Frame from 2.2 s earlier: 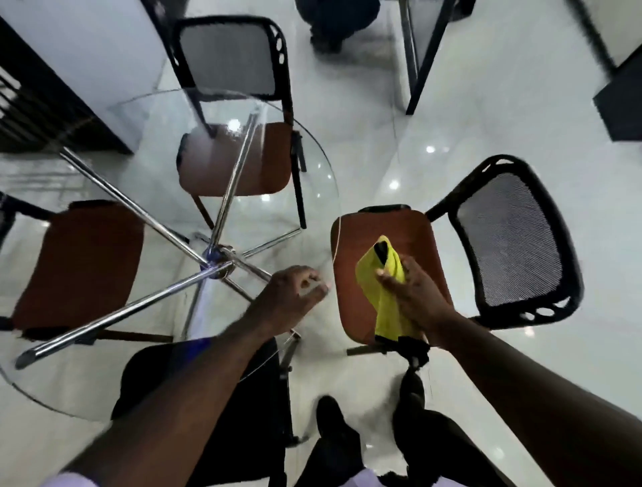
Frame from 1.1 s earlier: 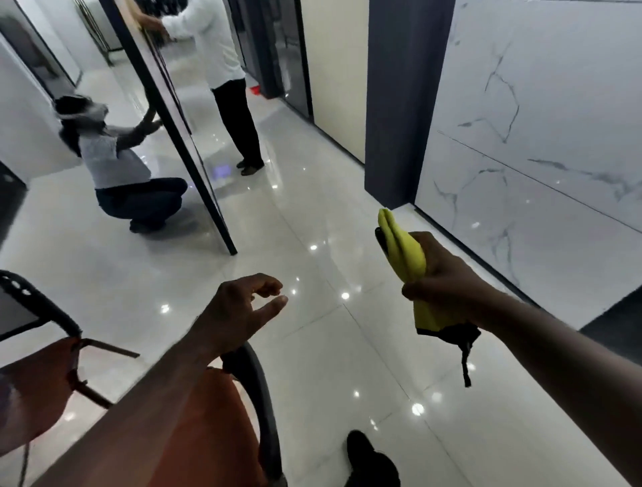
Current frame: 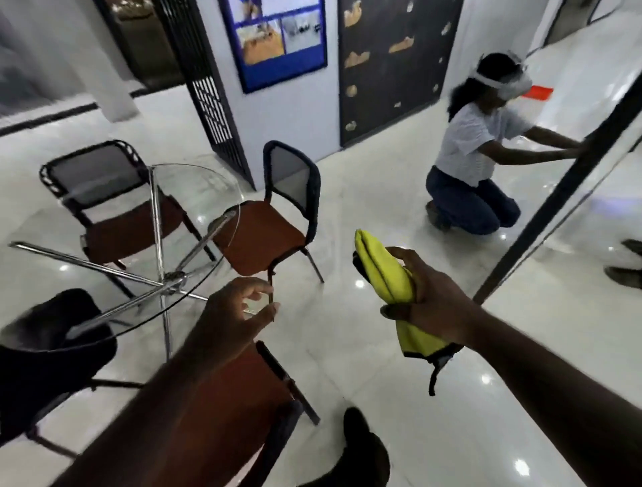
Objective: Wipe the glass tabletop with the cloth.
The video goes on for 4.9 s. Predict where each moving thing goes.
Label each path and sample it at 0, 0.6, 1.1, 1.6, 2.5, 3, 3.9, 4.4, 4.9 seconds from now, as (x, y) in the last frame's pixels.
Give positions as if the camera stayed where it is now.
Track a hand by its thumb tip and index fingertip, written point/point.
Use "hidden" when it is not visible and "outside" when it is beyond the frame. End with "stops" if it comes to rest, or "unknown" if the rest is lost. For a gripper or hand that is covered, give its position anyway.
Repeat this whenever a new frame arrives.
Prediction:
yellow cloth with black trim: (401, 295) (303, 192) (231, 202) (190, 228) (102, 209) (126, 228) (110, 233) (66, 283) (80, 260)
left hand: (277, 307)/(273, 292) (241, 218)/(235, 218) (198, 232)/(186, 234) (160, 248)/(145, 251) (167, 255)/(145, 259) (166, 254)/(145, 258) (122, 280)/(94, 290) stops
right hand: (384, 313)/(382, 251) (295, 203)/(285, 176) (229, 208)/(211, 194) (197, 237)/(179, 235) (104, 224)/(91, 218) (132, 232)/(114, 230) (124, 243)/(104, 242) (82, 280)/(58, 290) (94, 255)/(73, 257)

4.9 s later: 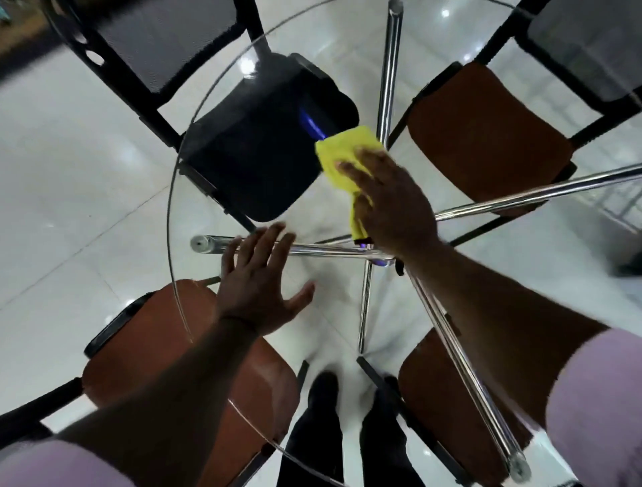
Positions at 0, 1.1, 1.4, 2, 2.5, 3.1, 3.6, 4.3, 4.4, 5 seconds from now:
yellow cloth with black trim: (355, 176) outside (582, 308) outside outside outside outside outside (611, 378) (543, 439)
left hand: (309, 282)/(286, 235) (503, 268)/(499, 229) (502, 272)/(498, 232) (501, 273)/(497, 230) (515, 277)/(505, 236) (565, 232)/(548, 190) (565, 234)/(546, 192) (552, 277)/(545, 234) (511, 333)/(513, 288) (443, 422)/(452, 376)
right hand: (369, 196)/(359, 160) outside (581, 328)/(580, 291) (631, 202)/outside (626, 259)/outside (629, 161)/outside outside outside (574, 398)/(593, 359) (555, 446)/(582, 412)

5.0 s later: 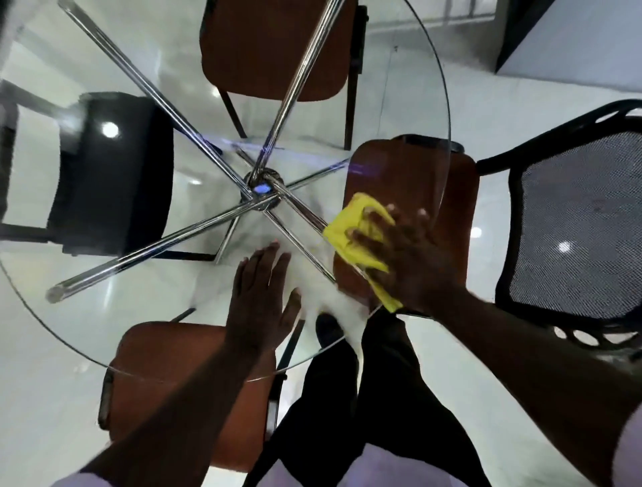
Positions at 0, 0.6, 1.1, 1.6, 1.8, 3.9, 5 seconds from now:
yellow cloth with black trim: (365, 243) (421, 75) (328, 80) (297, 99) outside (142, 299) (66, 283)
left hand: (296, 284)/(284, 249) (297, 197)/(273, 164) (297, 199)/(274, 169) (297, 198)/(274, 167) (299, 198)/(276, 166) (102, 350)/(80, 340) (28, 312)/(6, 308)
right hand: (376, 241)/(375, 204) (399, 86)/(411, 46) (326, 101)/(304, 71) (309, 93)/(280, 70) outside (162, 321)/(115, 309) (89, 303)/(53, 290)

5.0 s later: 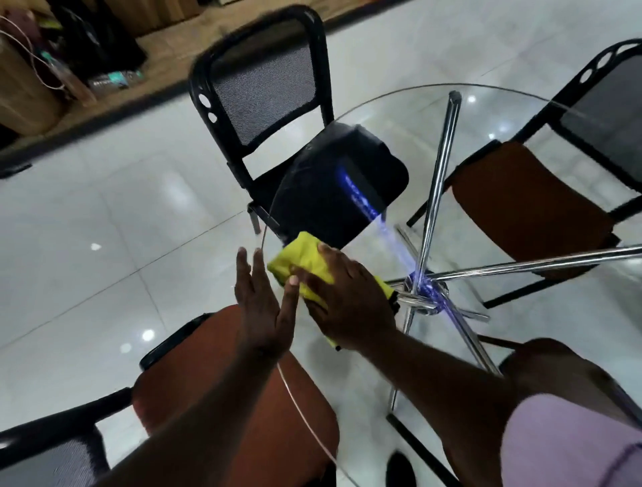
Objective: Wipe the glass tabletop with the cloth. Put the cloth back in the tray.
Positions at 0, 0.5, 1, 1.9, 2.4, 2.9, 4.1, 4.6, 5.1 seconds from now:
yellow cloth with black trim: (316, 276) outside outside hidden hidden hidden outside outside outside
left hand: (298, 287)/(267, 257) outside/(450, 462) outside unknown
right hand: (316, 306)/(303, 272) outside outside unknown

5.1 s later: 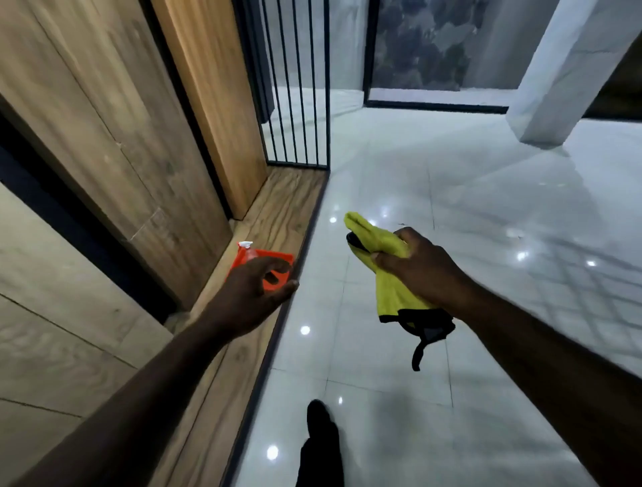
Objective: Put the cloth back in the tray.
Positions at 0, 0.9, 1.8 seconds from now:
yellow cloth with black trim: (393, 276) (326, 184) (264, 211)
left hand: (293, 288)/(291, 272) (290, 208)/(287, 208) (262, 204)/(262, 211)
right hand: (370, 258)/(385, 252) (322, 179)/(317, 187) (268, 204)/(265, 210)

